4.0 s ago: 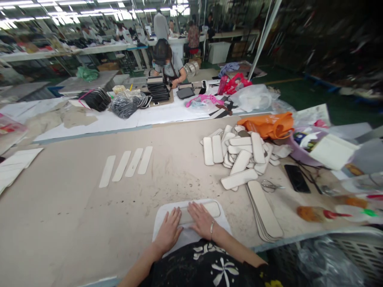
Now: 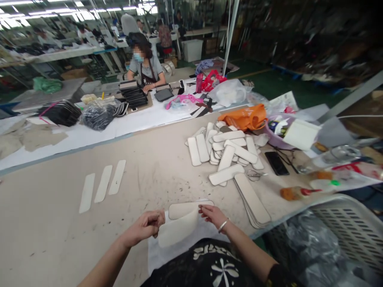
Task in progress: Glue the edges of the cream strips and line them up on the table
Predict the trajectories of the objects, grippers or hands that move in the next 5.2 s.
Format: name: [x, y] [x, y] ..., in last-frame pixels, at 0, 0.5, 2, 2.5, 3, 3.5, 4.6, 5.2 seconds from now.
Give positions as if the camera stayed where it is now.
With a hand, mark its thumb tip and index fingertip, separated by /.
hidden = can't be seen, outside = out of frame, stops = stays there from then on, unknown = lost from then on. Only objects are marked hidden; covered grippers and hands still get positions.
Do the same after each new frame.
thin cream strip: [179, 228] [189, 219] [192, 211] stops
left hand: [156, 233]/[155, 230] [164, 221]/[162, 221] [170, 210]/[169, 211] [170, 208]/[169, 211] [171, 210]/[170, 211] [170, 208]/[170, 211] [168, 206]/[168, 208] [170, 213]/[168, 215]
right hand: [200, 208]/[197, 208] [212, 215]/[214, 220] [213, 208]/[214, 213] stops

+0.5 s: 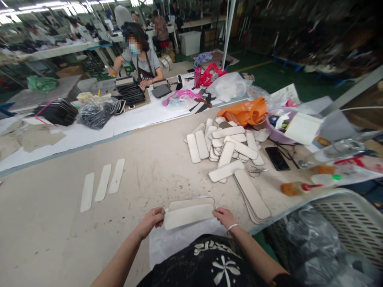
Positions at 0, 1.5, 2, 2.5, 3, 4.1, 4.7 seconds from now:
thin cream strip: [189, 216] [192, 208] stops
left hand: [163, 219]/[162, 219] [170, 207]/[169, 209] [170, 206]/[170, 208] [171, 207]/[170, 209] [170, 206]/[170, 208] [168, 204]/[168, 206] [170, 210]/[168, 212]
right hand: [211, 212]/[214, 217] [213, 205]/[214, 209] stops

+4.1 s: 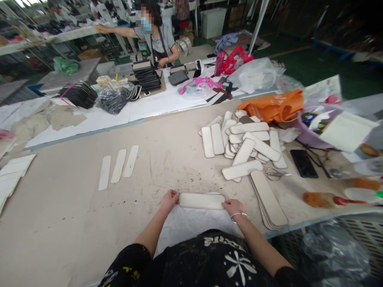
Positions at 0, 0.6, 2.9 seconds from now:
left hand: [178, 195]/[178, 196] [179, 201]/[178, 203] [192, 207]/[194, 197]

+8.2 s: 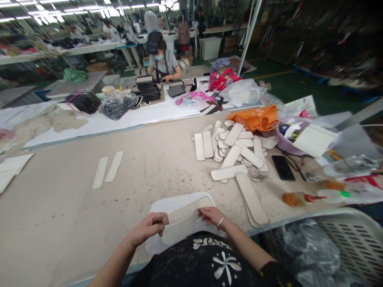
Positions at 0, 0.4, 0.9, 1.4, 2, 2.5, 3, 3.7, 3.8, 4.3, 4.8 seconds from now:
thin cream strip: [180, 228] [178, 226] [179, 223] [189, 213] stops
left hand: [165, 228]/[162, 231] [164, 228]/[161, 232] [163, 223]/[162, 225] [167, 220]/[168, 223] [167, 220]/[168, 223] [169, 224]/[167, 220] stops
right hand: [199, 209]/[198, 212] [199, 207]/[199, 206] [199, 206]/[199, 211] [210, 204]/[211, 209] [210, 204]/[212, 211] [210, 204]/[212, 210] [211, 204]/[213, 210] [211, 203]/[213, 208] stops

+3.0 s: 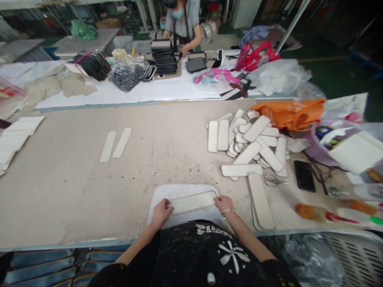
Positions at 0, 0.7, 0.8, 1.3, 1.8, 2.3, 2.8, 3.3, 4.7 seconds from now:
left hand: [171, 208]/[170, 205] [171, 208]/[169, 205] [171, 208]/[169, 205] [171, 208]/[169, 205] [171, 208]/[169, 204] [171, 207]/[169, 204] [171, 207]/[169, 204] [169, 208]/[168, 203] [184, 218]/[185, 204]
right hand: [215, 198]/[216, 204] [216, 197]/[216, 202] [216, 197]/[216, 202] [215, 197]/[217, 202] [216, 197]/[217, 201] [215, 196]/[217, 197] [188, 222]/[184, 205] [207, 207]/[207, 193] [195, 217]/[189, 204]

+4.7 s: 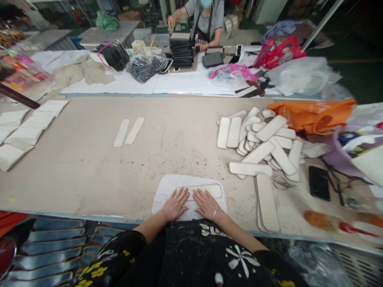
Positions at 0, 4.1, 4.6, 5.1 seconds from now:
thin cream strip: [200, 192] [231, 84] stops
thin cream strip: [135, 131] [135, 131] [135, 130] [146, 133]
left hand: [187, 207]/[190, 194] [127, 148]/[130, 150] [129, 144]/[132, 146] [142, 146]/[143, 148]

